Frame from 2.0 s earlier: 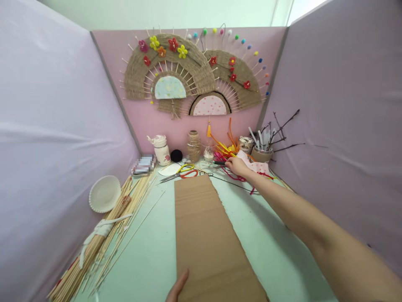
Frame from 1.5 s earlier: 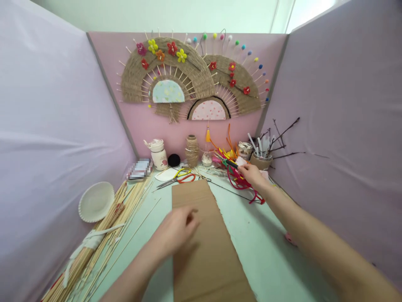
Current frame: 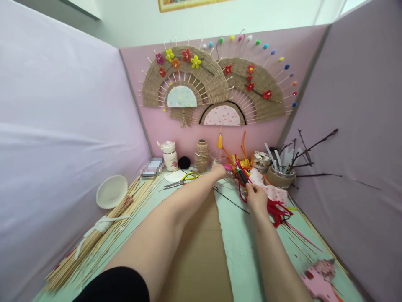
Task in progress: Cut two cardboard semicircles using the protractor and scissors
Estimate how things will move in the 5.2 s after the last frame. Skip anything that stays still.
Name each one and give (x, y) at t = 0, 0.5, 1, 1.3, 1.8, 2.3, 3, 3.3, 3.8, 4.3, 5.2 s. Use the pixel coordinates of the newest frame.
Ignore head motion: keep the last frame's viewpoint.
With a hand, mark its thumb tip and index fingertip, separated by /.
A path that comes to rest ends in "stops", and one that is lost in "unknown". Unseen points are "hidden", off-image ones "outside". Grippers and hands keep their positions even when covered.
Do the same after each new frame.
brown cardboard sheet: (202, 247) (202, 247) (202, 247) (202, 247) (194, 255) (185, 266) (193, 231) (192, 232) (190, 235) (166, 233) (182, 254)
clear plastic protractor: hidden (203, 224) (190, 240) (188, 238) (204, 243) (210, 243) (205, 249) (205, 247) (210, 239) (216, 238) (191, 295)
green-handled pliers: (243, 177) (230, 192) (232, 194) stops
right hand: (247, 181)/(244, 185) (236, 193)/(239, 192) (209, 180)/(212, 180) (190, 223)/(190, 214) (207, 243)/(216, 251) (212, 240)/(219, 250) (210, 240)/(214, 239) (214, 239)/(216, 244) (216, 236)/(219, 243) (233, 234)/(233, 236) (199, 284)/(203, 299)

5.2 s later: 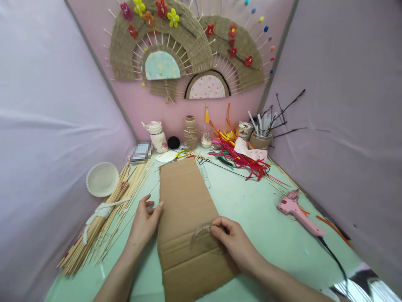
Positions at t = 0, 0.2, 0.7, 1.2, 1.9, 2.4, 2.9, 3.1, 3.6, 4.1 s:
brown cardboard sheet: (188, 216) (192, 217) (206, 195) stops
clear plastic protractor: (205, 236) (208, 239) (209, 233) (208, 240) (207, 243) (206, 241) (205, 239) (204, 240) (207, 246) (210, 247)
left hand: (162, 200)/(150, 194) (175, 198)/(168, 188) (190, 189)/(186, 177) (204, 247)/(212, 219) (202, 249)/(211, 216) (206, 253)/(213, 232) (228, 282)/(220, 245) (228, 282)/(218, 246) (200, 264)/(211, 239) (191, 259)/(204, 241)
right hand: (210, 227)/(215, 235) (213, 226)/(218, 236) (215, 221)/(216, 226) (214, 229)/(209, 223) (217, 249)/(207, 238) (216, 252)/(207, 240) (218, 252)/(210, 239) (217, 254)/(210, 241) (221, 249)/(210, 241) (221, 250)/(211, 242)

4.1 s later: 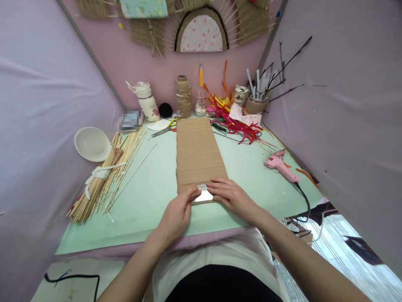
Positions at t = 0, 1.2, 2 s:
left hand: (187, 203)/(199, 189) (225, 219)/(208, 194) (221, 216)/(210, 193)
right hand: (213, 195)/(205, 190) (211, 197)/(202, 191) (207, 134)/(208, 132)

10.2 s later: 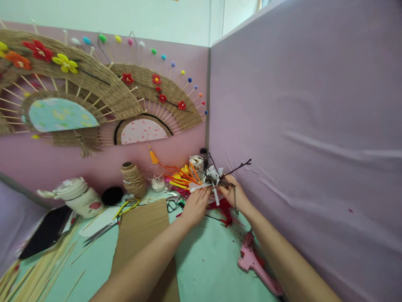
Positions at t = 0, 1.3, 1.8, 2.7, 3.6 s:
brown holder with glue sticks and twigs: (223, 189) (210, 177) (213, 179) (212, 176) (213, 181)
left hand: (204, 200)/(211, 189) (203, 191)/(210, 180) (202, 194)/(207, 183) (208, 176)/(210, 177) (209, 203)/(208, 194)
right hand: (218, 184)/(216, 178) (211, 182)/(206, 175) (206, 198)/(207, 179) (237, 195)/(232, 190) (237, 230)/(230, 224)

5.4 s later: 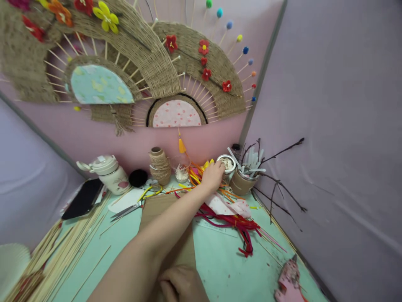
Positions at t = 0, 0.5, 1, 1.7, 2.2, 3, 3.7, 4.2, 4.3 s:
left hand: (224, 171)/(227, 170) (194, 166)/(193, 162) (187, 160)/(182, 161) outside outside outside outside outside outside
right hand: (160, 287)/(154, 285) (164, 285)/(158, 288) (162, 287)/(157, 294) outside outside outside outside outside outside

